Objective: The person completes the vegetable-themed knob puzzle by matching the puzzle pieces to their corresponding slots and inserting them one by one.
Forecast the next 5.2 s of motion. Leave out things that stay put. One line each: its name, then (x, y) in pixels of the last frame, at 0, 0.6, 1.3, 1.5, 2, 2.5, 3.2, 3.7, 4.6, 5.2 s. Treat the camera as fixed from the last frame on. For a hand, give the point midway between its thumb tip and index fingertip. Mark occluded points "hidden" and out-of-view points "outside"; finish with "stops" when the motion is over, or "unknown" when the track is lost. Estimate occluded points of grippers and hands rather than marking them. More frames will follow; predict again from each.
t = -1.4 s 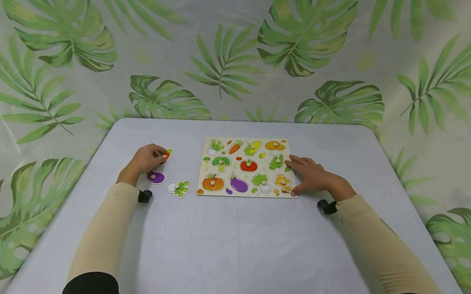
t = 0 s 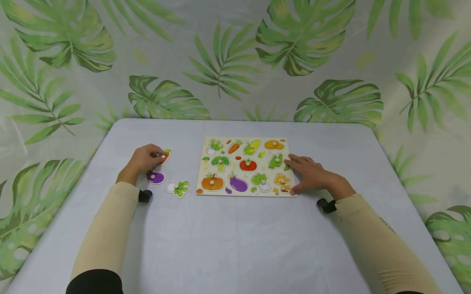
orange carrot puzzle piece: (165, 156) (169, 153) (201, 149) (211, 149) (226, 148) (234, 147) stops
left hand: (169, 157) (173, 153) (205, 148) (215, 147) (230, 147) (237, 146) (238, 147) (238, 148) (230, 142) (207, 160)

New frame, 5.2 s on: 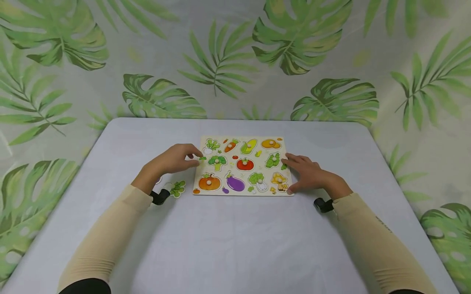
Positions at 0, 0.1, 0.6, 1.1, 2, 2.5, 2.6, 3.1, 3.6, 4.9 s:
white radish puzzle piece with green leaves: (175, 189) (175, 189) (175, 189) (175, 189) (177, 188) (182, 182) (185, 178) (196, 163) (207, 148) (211, 146)
left hand: (204, 160) (199, 163) (179, 182) (178, 187) (179, 188) (185, 180) (187, 177) (198, 162) (208, 148) (215, 146)

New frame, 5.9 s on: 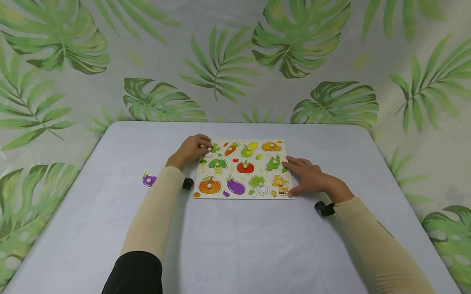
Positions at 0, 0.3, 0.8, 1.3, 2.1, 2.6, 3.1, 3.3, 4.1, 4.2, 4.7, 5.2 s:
purple eggplant puzzle piece: (150, 180) (150, 180) (150, 180) (152, 181) (152, 181) (157, 175) (174, 170) (184, 170) (222, 181) (226, 183) (236, 187) (236, 187)
left hand: (214, 148) (200, 145) (171, 167) (154, 180) (155, 181) (160, 174) (176, 170) (187, 169) (225, 180) (229, 181) (237, 185) (239, 186)

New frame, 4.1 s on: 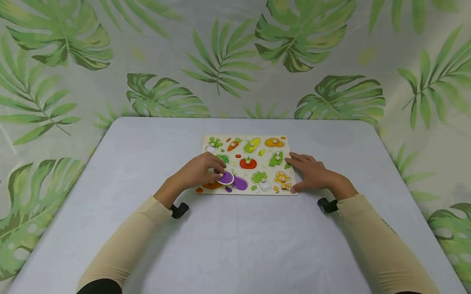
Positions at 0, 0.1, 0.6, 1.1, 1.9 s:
purple eggplant puzzle piece: (224, 177) (228, 179) (238, 184) stops
left hand: (227, 176) (231, 177) (239, 181) stops

